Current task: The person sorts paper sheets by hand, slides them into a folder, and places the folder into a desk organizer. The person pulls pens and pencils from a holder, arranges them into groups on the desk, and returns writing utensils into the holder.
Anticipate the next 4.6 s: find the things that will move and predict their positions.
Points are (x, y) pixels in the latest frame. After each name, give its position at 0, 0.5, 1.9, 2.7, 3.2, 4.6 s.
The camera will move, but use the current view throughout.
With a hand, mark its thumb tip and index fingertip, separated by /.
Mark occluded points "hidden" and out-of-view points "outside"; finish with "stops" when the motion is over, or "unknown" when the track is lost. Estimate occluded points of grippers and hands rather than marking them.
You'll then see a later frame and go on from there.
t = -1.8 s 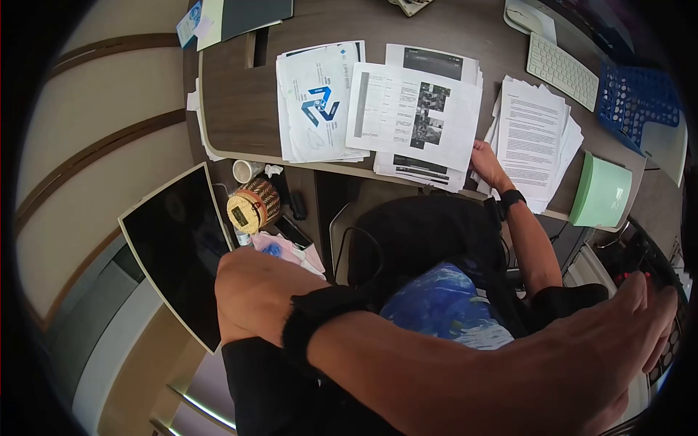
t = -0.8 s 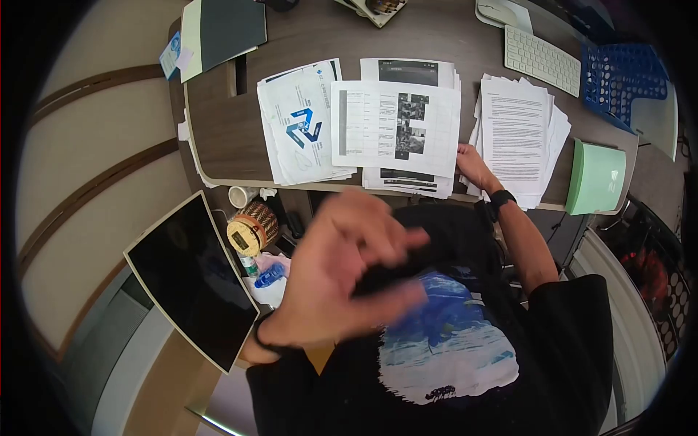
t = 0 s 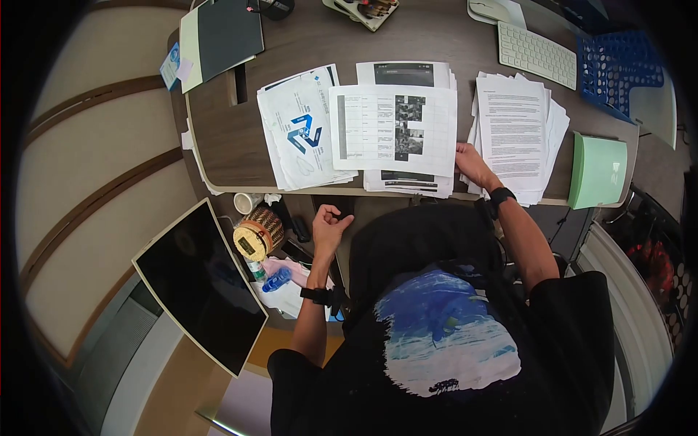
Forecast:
left hand: (351, 218)/(338, 213) (350, 224)/(342, 220) (350, 193)/(346, 194) (361, 191)/(349, 199) (361, 190)/(348, 198) unknown

